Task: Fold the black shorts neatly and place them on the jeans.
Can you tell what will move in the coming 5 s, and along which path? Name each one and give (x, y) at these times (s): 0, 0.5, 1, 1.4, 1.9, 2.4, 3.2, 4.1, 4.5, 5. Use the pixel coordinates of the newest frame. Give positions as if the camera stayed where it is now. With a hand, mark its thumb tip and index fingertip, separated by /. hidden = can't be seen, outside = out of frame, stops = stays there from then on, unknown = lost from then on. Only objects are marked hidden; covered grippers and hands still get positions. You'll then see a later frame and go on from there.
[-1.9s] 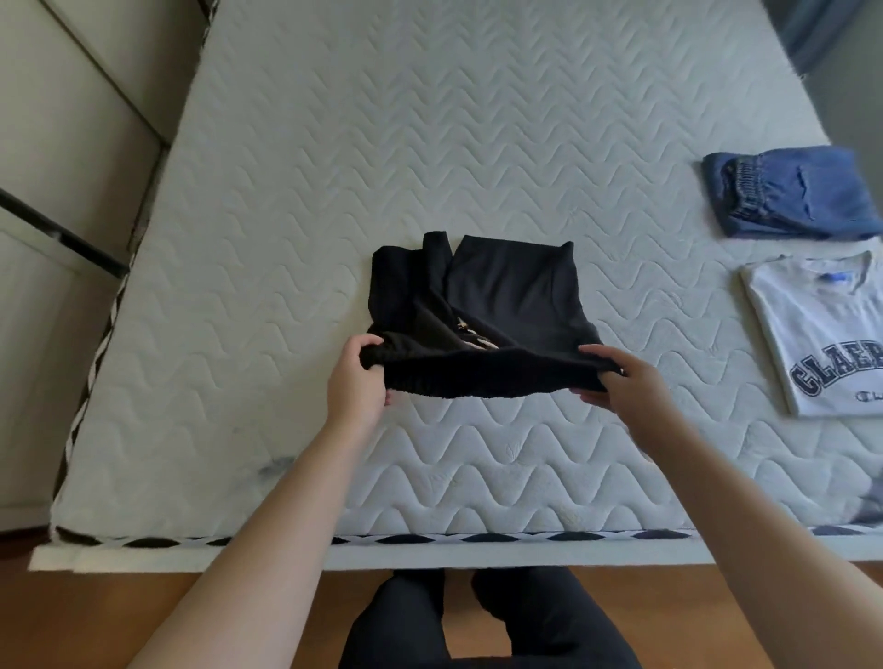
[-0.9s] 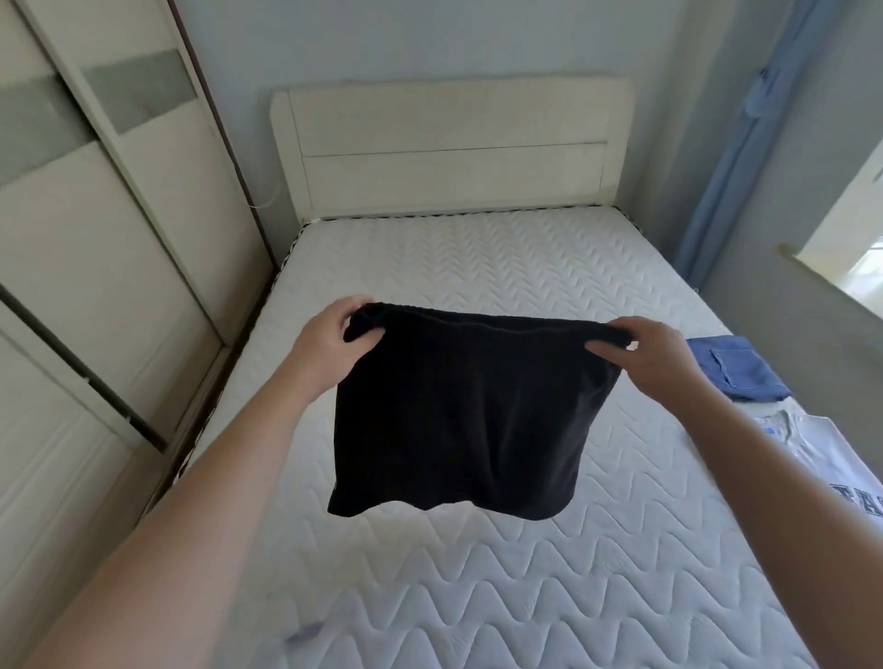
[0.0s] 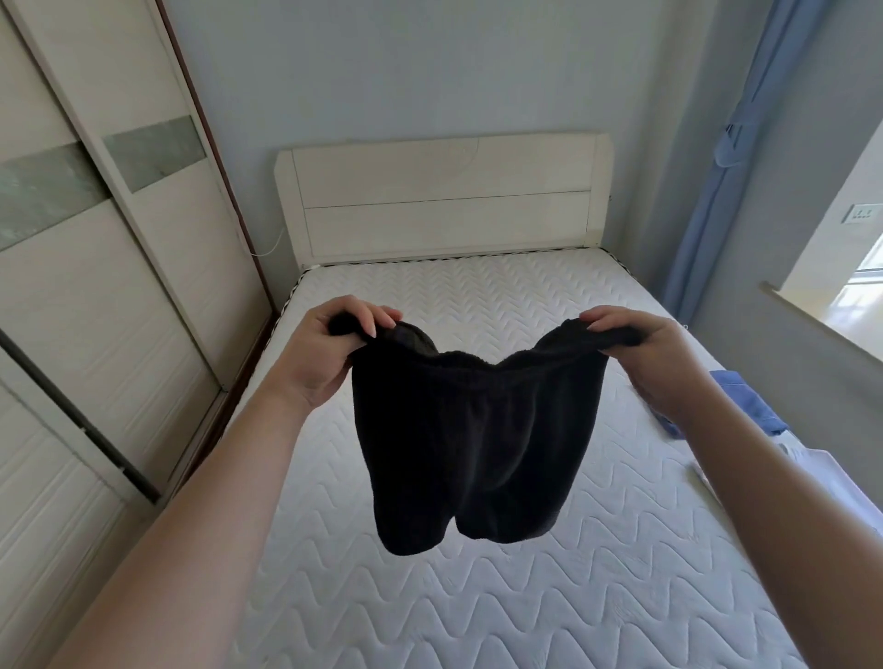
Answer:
black shorts: (476, 439) (482, 428) (507, 475) (522, 470) (488, 474) (508, 490) (509, 522) (546, 528) (578, 495) (597, 459)
left hand: (368, 349)/(375, 337) (470, 329)/(488, 305) (494, 373)/(500, 318) (502, 385)/(513, 350) (488, 364)/(474, 348) (473, 414)/(469, 392) (500, 434)/(496, 429) (514, 484)/(536, 400) (590, 433)/(590, 411) (616, 399)/(611, 372)
right hand: (592, 350)/(589, 335) (523, 332)/(521, 308) (510, 355)/(520, 349) (524, 361)/(536, 354) (545, 401)/(543, 395) (570, 399)/(562, 413) (567, 417)/(554, 402) (535, 434)/(561, 393) (615, 459)/(613, 424) (682, 479)/(665, 507)

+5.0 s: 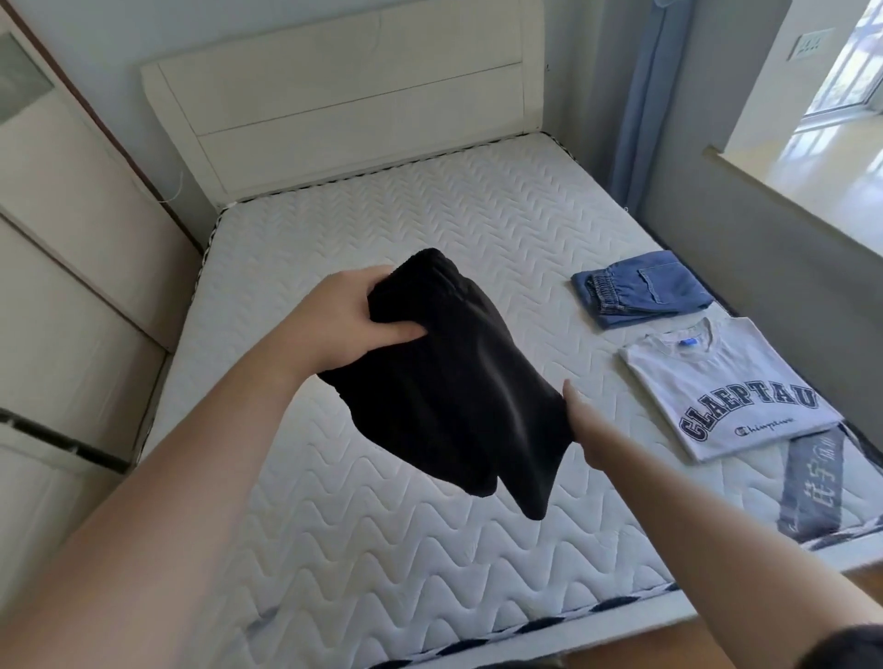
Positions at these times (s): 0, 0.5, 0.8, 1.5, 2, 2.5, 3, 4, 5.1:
black shorts: (455, 383) (424, 391) (393, 398) (458, 508) (500, 609) (528, 582) (453, 581) (340, 550) (380, 541)
left hand: (423, 328)/(419, 299) (419, 343)/(415, 311) (365, 353)/(355, 321) (357, 524)/(349, 501) (391, 610)/(379, 592) (433, 614)/(417, 597) (360, 630)/(349, 630) (285, 581)/(280, 553) (391, 467)/(390, 459)
right hand: (561, 382)/(555, 409) (517, 401)/(504, 413) (508, 408)/(497, 400) (597, 463)/(564, 433) (660, 538)/(637, 512) (630, 504)/(620, 485) (509, 476)/(511, 475) (341, 536)/(340, 504) (440, 456)/(447, 450)

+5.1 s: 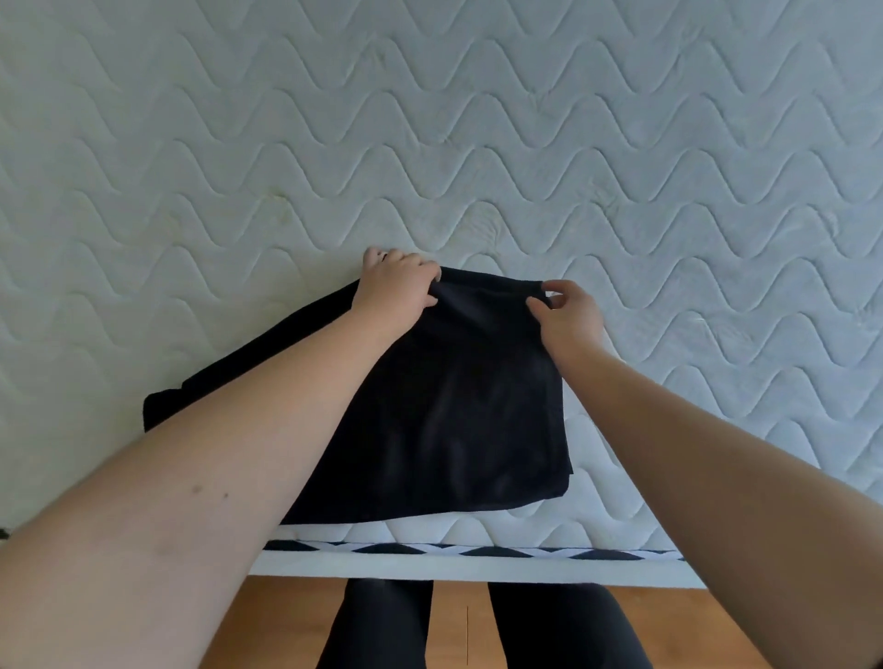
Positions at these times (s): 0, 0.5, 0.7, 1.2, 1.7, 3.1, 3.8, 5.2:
black shorts: (400, 407) (401, 400) (400, 399) (399, 401) (386, 404) (362, 433) (367, 434) (427, 434)
left hand: (435, 288)/(434, 270) (420, 264)/(420, 256) (429, 269)/(400, 240) (414, 262)/(404, 252) (404, 295)/(396, 290) (410, 454)/(422, 429) (339, 402)/(304, 366) (521, 483)/(530, 432)
right hand: (532, 295)/(544, 282) (546, 291)/(556, 280) (512, 307)/(524, 272) (528, 291)/(559, 300) (537, 296)/(520, 288) (546, 435)/(532, 392) (410, 409)/(417, 361) (606, 405)/(628, 394)

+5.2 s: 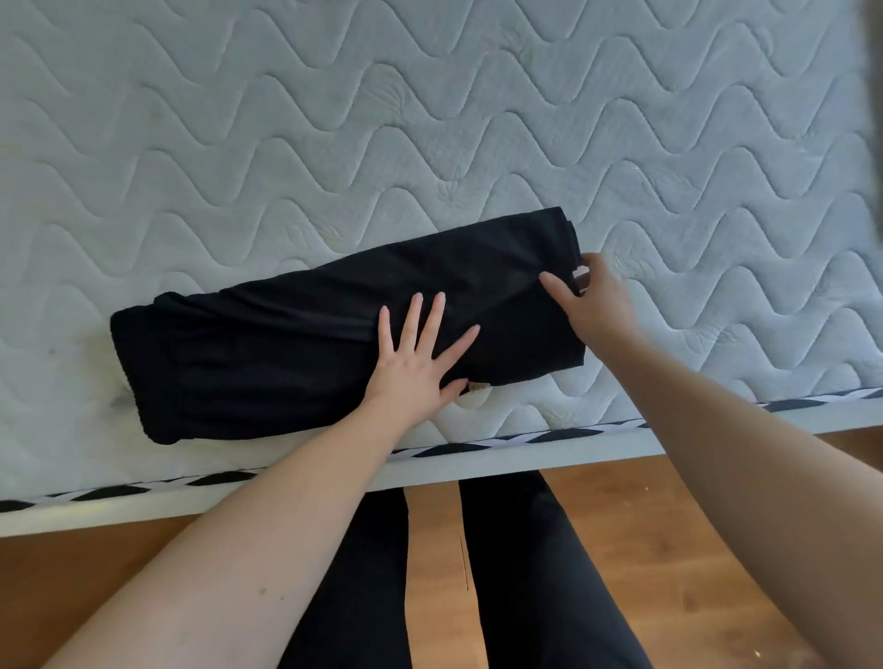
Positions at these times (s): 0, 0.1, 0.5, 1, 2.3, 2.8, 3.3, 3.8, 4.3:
black shorts: (359, 334) (360, 331) (361, 332) (362, 333) (220, 361) (176, 364) (227, 362) (211, 329) (316, 258)
left hand: (468, 373)/(469, 316) (469, 369)/(471, 315) (490, 363)/(463, 294) (491, 348)/(458, 281) (181, 351)/(199, 322) (41, 369)/(75, 357) (129, 322)/(121, 325) (120, 332)/(116, 301) (232, 347)/(231, 298)
right hand: (544, 272)/(570, 263) (543, 281)/(570, 267) (540, 257)/(573, 264) (540, 254)/(555, 262) (138, 346)/(163, 336) (95, 360)/(121, 346) (269, 286)/(311, 244) (280, 260)/(299, 241) (455, 289)/(427, 258)

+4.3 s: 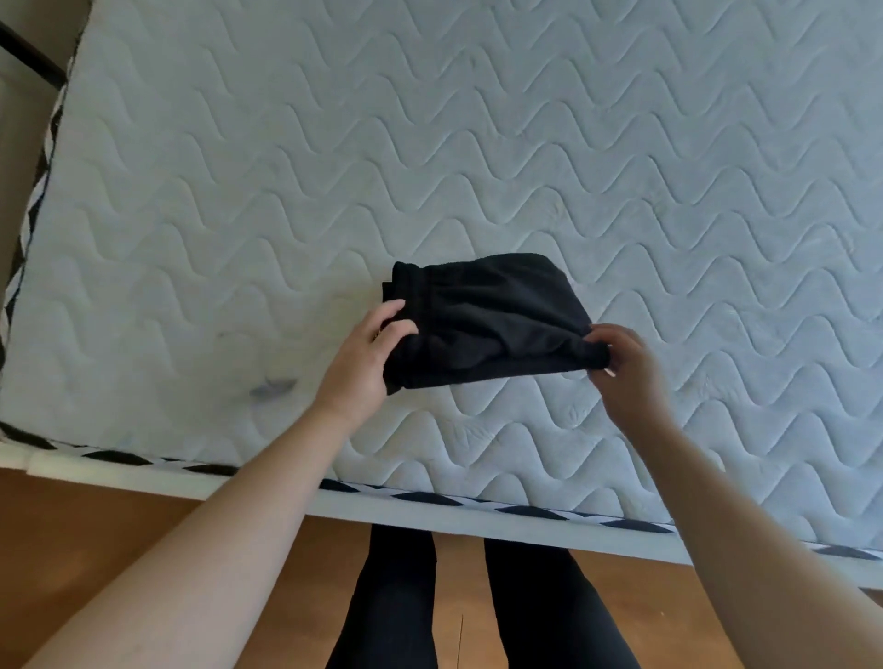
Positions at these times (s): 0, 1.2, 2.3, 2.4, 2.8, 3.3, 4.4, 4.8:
black shorts: (486, 321) (483, 350) (480, 348) (479, 349) (478, 349) (491, 357) outside hidden
left hand: (388, 373)/(411, 335) (454, 346)/(450, 305) (413, 328)/(367, 301) (411, 331)/(356, 321) (430, 333)/(406, 345) (439, 358)/(407, 337) outside/(580, 429) unknown
right hand: (588, 373)/(579, 344) (522, 344)/(537, 305) (545, 336)/(574, 309) (546, 336)/(568, 313) (527, 330)/(553, 310) (549, 341)/(578, 293) outside unknown

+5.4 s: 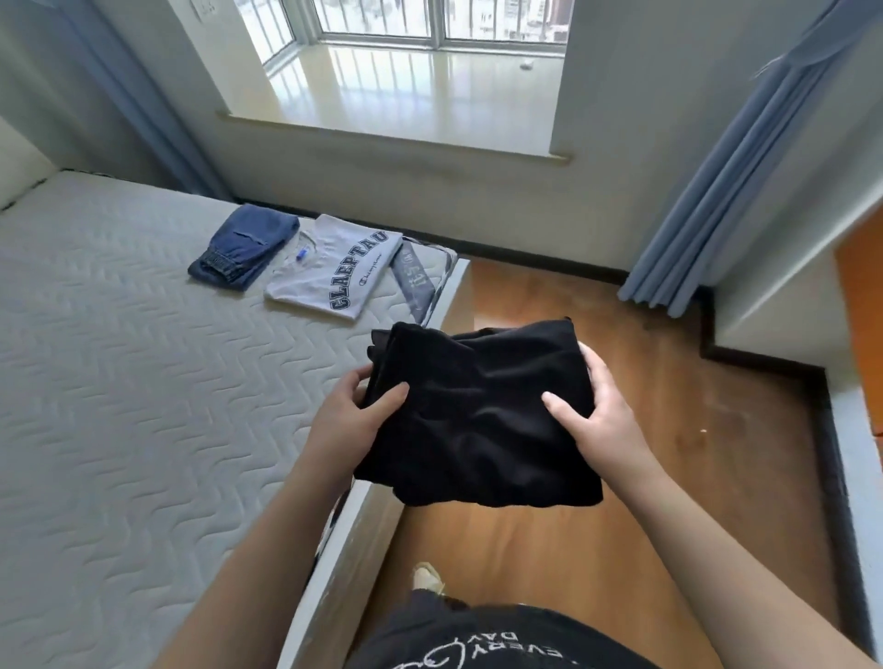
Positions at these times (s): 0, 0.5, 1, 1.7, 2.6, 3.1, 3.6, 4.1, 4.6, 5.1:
black shorts: (480, 414) (517, 289) (608, 206) (549, 118) (472, 61) (389, 71) (323, 80) (272, 94) (236, 137) (217, 172)
left hand: (406, 386)/(386, 365) (467, 261)/(453, 251) (570, 170)/(548, 174) (511, 109)/(494, 118) (445, 58)/(426, 73) (367, 76)/(352, 95) (301, 94)/(288, 106) (259, 101)/(254, 126) (245, 149)/(245, 169) (236, 177)/(243, 198)
right hand: (544, 392)/(571, 339) (573, 275)/(600, 238) (658, 196)/(685, 169) (583, 99)/(589, 77) (491, 40)/(486, 24) (397, 48)/(387, 39) (325, 56)/(314, 48) (266, 76)/(250, 72) (216, 120)/(197, 122) (186, 161)/(169, 171)

